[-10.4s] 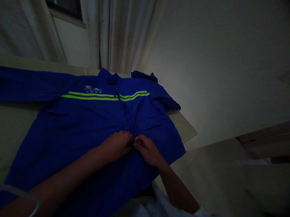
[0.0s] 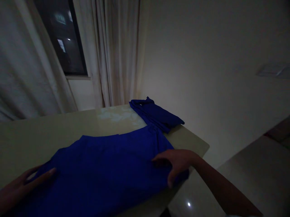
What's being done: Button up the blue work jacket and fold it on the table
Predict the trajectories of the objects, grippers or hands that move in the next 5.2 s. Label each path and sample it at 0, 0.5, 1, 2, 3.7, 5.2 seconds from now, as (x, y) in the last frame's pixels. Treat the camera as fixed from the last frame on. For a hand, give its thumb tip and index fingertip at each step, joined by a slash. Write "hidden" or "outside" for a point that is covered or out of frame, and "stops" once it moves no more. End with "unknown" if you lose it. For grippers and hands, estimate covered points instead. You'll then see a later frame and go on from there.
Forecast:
blue work jacket with green stripes: (109, 172) (115, 170) (164, 139) (157, 116) (37, 134) (113, 141)
blue work trousers: (158, 116) (158, 116) (158, 116) hidden outside outside
right hand: (162, 170)/(153, 157) (159, 143)/(157, 138) (177, 92)/(174, 88) (167, 119)/(167, 117) (91, 127)/(94, 117) (150, 120)/(149, 113)

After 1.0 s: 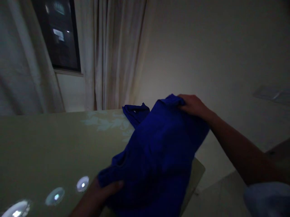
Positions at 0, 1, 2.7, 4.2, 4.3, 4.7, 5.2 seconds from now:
blue work jacket with green stripes: (156, 157) (151, 125) outside (95, 155) (98, 144) (112, 137) (113, 182)
blue work trousers: (137, 115) hidden outside hidden hidden hidden hidden
right hand: (175, 105)/(173, 101) (162, 131)/(161, 129) (68, 138)/(76, 123) (142, 135)/(142, 124) (145, 126)/(146, 117) (145, 122)/(145, 121) (175, 152)/(171, 150)

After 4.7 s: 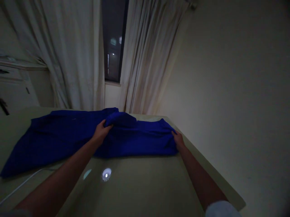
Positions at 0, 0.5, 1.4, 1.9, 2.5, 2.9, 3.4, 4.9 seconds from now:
blue work jacket with green stripes: (138, 137) (137, 177) (134, 175) (135, 171) (137, 172) (137, 165) (133, 170) (133, 181)
right hand: (170, 130)/(169, 129) (200, 167)/(196, 165) (191, 139)/(189, 140) unknown

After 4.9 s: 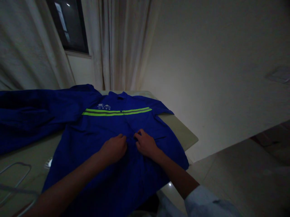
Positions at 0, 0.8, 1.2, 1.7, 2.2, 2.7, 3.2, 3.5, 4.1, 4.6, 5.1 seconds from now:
left hand: (124, 143)/(125, 145) (129, 129)/(129, 131) (129, 129)/(129, 130) (131, 132)/(132, 129) (134, 134)/(134, 134) (140, 146)/(135, 149) (140, 147)/(135, 150) (139, 146)/(133, 148) (140, 144)/(133, 146) (141, 141)/(137, 145) (136, 155)/(138, 159)
right hand: (137, 140)/(134, 137) (131, 133)/(130, 133) (131, 134)/(130, 134) (132, 132)/(133, 132) (135, 159)/(136, 155) (138, 156)/(138, 154) (139, 155)/(138, 155) (139, 154)/(137, 155) (139, 152)/(139, 153) (138, 158)/(142, 151) (148, 151)/(146, 151)

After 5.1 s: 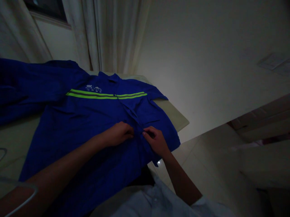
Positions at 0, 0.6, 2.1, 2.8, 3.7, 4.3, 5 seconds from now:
left hand: (131, 136)/(133, 140) (132, 135)/(132, 137) (136, 136)/(129, 134) (134, 135)/(128, 132) (132, 134)/(129, 133) (123, 119)/(126, 121) (124, 119)/(125, 121)
right hand: (143, 132)/(142, 132) (136, 136)/(134, 136) (135, 136)/(134, 135) (136, 137)/(134, 135) (135, 130)/(133, 126) (132, 119)/(130, 117) (128, 119)/(126, 119)

